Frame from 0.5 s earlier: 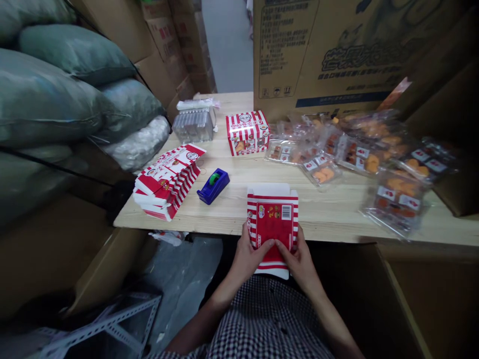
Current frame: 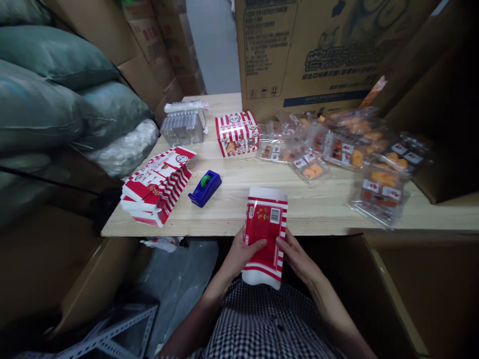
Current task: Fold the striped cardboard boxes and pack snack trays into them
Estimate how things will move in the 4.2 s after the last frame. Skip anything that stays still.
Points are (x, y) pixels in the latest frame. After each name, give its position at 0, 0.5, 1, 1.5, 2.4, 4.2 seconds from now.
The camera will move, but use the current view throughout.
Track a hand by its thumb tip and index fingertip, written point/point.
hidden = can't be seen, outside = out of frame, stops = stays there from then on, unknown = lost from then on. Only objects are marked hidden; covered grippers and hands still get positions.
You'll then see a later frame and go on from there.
red and white striped cardboard box: (265, 237) (274, 242) (273, 245) (267, 252) (262, 267) (267, 271)
left hand: (268, 241)/(263, 225) (269, 241)/(266, 222) (265, 239)/(264, 225) (252, 234)/(250, 223) (245, 234)/(246, 231) (256, 229)/(257, 227)
right hand: (275, 240)/(272, 223) (280, 235)/(278, 228) (282, 240)/(276, 231) (281, 237)/(275, 225) (280, 233)/(276, 230) (283, 233)/(279, 228)

